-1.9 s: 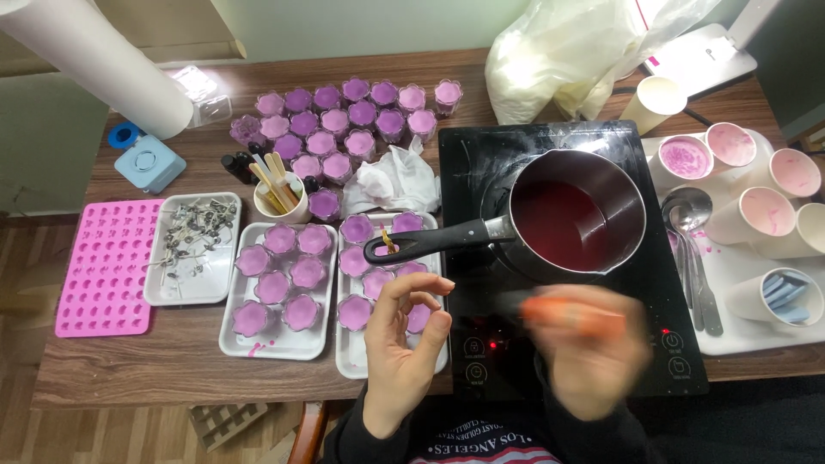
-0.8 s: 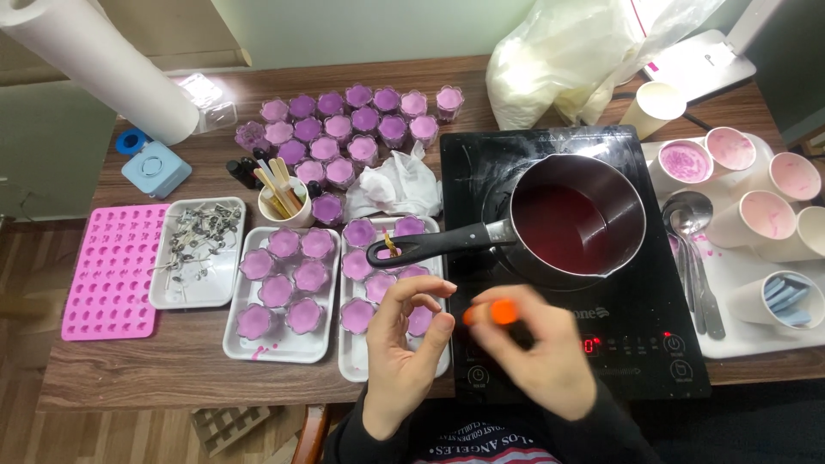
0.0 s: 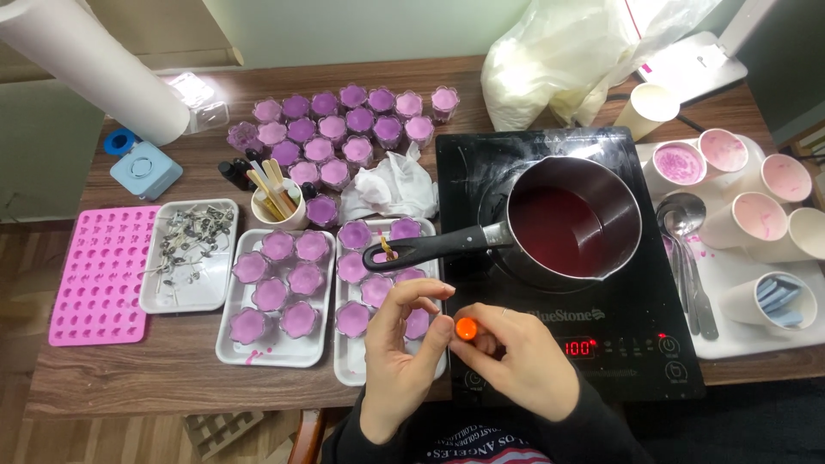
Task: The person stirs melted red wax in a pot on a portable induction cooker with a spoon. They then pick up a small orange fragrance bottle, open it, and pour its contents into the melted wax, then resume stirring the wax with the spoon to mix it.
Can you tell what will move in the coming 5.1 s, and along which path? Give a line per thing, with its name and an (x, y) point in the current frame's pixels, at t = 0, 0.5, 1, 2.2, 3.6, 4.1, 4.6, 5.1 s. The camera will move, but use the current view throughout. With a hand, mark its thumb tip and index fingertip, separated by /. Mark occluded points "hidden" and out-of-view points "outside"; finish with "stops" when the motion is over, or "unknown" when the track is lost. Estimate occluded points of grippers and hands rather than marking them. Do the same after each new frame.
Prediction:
small orange dropper bottle: (467, 330) (571, 332) (624, 330) (494, 317) (543, 311) (529, 302) (460, 346) (491, 316)
black bottle cap: (578, 312) (538, 314) (562, 308) hidden (501, 300) (539, 290) (452, 339) (521, 301)
right hand: (456, 346)/(458, 321) (551, 329)/(583, 307) (584, 328)/(599, 298) (484, 331)/(490, 305) (523, 323)/(531, 300) (513, 319)/(556, 271) (457, 359)/(455, 317) (495, 333)/(525, 291)

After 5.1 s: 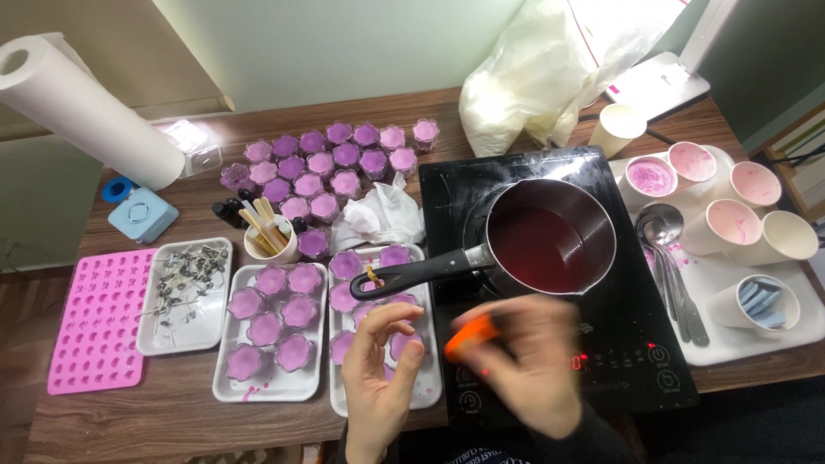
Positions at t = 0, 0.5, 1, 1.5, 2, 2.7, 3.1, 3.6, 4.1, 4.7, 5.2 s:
small orange dropper bottle: (472, 336) (589, 309) (529, 321) (447, 356) (454, 351) (452, 369) (572, 322) (507, 331) (454, 358) (451, 367) (488, 339)
black bottle cap: (499, 320) (638, 306) (578, 310) (446, 345) (451, 340) (439, 362) (624, 327) (552, 322) (450, 348) (441, 359) (527, 336)
right hand: (477, 353)/(503, 310) (567, 318)/(637, 291) (533, 337)/(579, 298) (448, 383)/(444, 329) (455, 363)/(464, 316) (451, 376)/(441, 335) (546, 324)/(614, 307) (510, 346)/(543, 309) (452, 380)/(449, 334) (447, 375)/(440, 335) (507, 344)/(523, 310)

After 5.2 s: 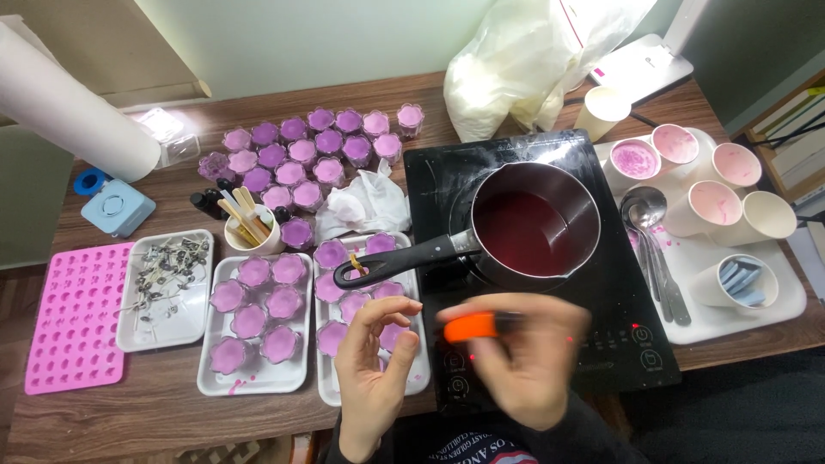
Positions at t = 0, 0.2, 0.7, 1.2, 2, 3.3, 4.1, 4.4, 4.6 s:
small orange dropper bottle: (472, 326) (436, 351) (463, 322) (478, 331) (487, 350) (441, 338) (572, 306) (439, 338) (565, 312)
black bottle cap: (511, 322) (426, 342) (432, 336) (439, 329) hidden hidden (517, 314) stops
left hand: (419, 334)/(409, 305) (419, 334)/(408, 303) (470, 353)/(457, 326) (447, 345)/(425, 315) (494, 371)/(480, 328) (465, 358)/(441, 315) (449, 342)/(423, 306) (423, 334)/(402, 308) (415, 333)/(396, 312)
right hand: (491, 331)/(506, 297) (438, 364)/(423, 323) (462, 350)/(473, 298) (472, 349)/(472, 311) (473, 365)/(479, 333) (453, 351)/(458, 326) (547, 321)/(588, 297) (430, 366)/(428, 337) (530, 313)/(571, 300)

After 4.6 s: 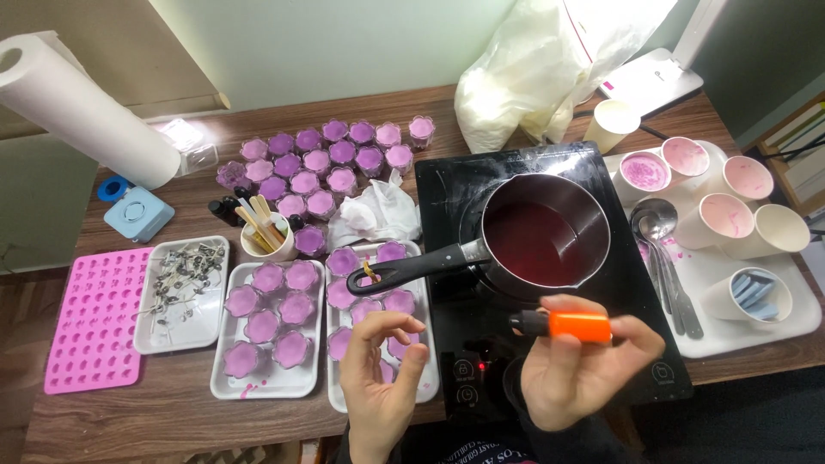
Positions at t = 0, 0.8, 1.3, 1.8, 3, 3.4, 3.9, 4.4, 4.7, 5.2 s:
small orange dropper bottle: (576, 326) (492, 336) (509, 331) (461, 337) (436, 370) (570, 305) (457, 347) (445, 379) (476, 352) (456, 361)
black bottle cap: (528, 322) (501, 315) (484, 311) (488, 319) (439, 345) (618, 298) (544, 315) (482, 330) (450, 337) (451, 343)
left hand: (426, 344)/(408, 322) (417, 344)/(396, 320) (445, 350)/(428, 314) (479, 381)/(458, 310) (430, 346)/(394, 299) (434, 347)/(408, 305) (438, 345)/(422, 308) (438, 347)/(411, 304) (447, 355)/(440, 320) (482, 375)/(481, 351)
right hand: (541, 326)/(582, 314) (479, 358)/(500, 333) (492, 338)/(525, 314) (477, 337)/(488, 299) (445, 368)/(440, 332) (579, 313)/(610, 285) (472, 344)/(472, 310) (449, 363)/(445, 328) (460, 357)/(458, 326) (466, 374)/(466, 330)

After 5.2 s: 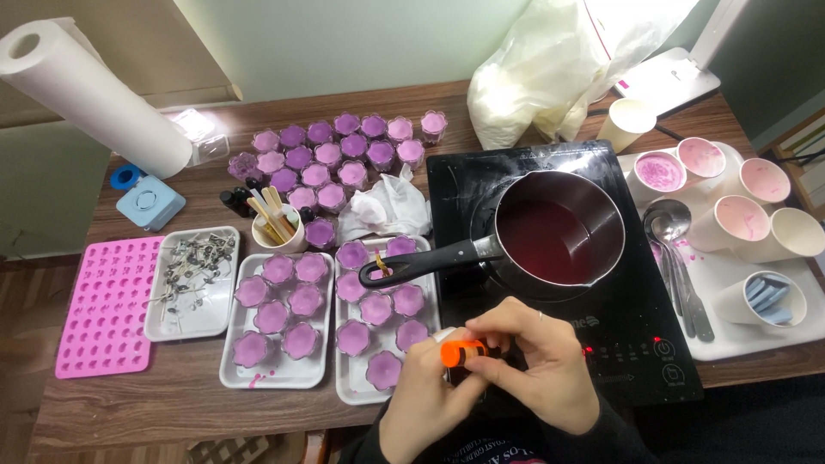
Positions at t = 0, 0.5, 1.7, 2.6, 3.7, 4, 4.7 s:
small orange dropper bottle: (464, 352) (496, 340) (528, 346) (584, 297) (603, 211) stops
black bottle cap: (459, 334) (460, 340) (496, 347) (530, 284) (489, 265) (481, 265) (481, 266)
left hand: (490, 366)/(489, 343) (475, 354)/(468, 322) (506, 363)/(504, 333) (546, 293)/(528, 284) (508, 267)/(487, 267) (502, 265)/(481, 265) (500, 269)/(479, 261)
right hand: (474, 365)/(475, 321) (497, 348)/(486, 317) (518, 359)/(512, 326) (584, 312)/(583, 274) (589, 217)/(604, 194) stops

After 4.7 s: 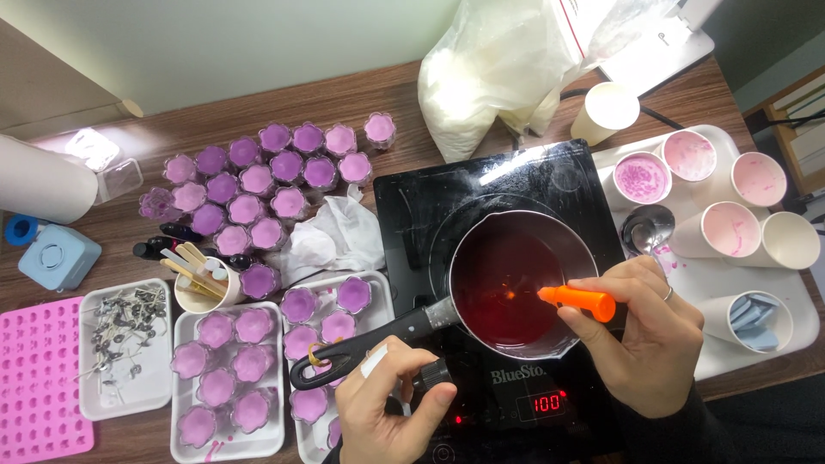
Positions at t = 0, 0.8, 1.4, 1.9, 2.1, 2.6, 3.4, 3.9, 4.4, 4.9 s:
small orange dropper bottle: (580, 300) (597, 308) (588, 300) (591, 306) (592, 321) (549, 379) (537, 427) (513, 430) (456, 454) outside
black bottle cap: (434, 375) (450, 354) (444, 353) (447, 353) (455, 353) (496, 378) (496, 428) (474, 442) (418, 461) outside
left hand: (457, 382)/(433, 366) (463, 367)/(443, 340) (458, 366)/(438, 339) (462, 368)/(441, 337) (469, 367)/(453, 332) (506, 402)/(499, 353) (487, 438)/(500, 421) (465, 452)/(471, 425) outside/(415, 449) outside
right hand: (561, 306)/(577, 282) (586, 323)/(600, 285) (570, 309)/(587, 279) (578, 316)/(591, 283) (586, 338)/(596, 297) (541, 393)/(547, 357) (535, 455)/(523, 383) (511, 433)/(499, 402) (444, 463)/(438, 426) outside/(303, 445)

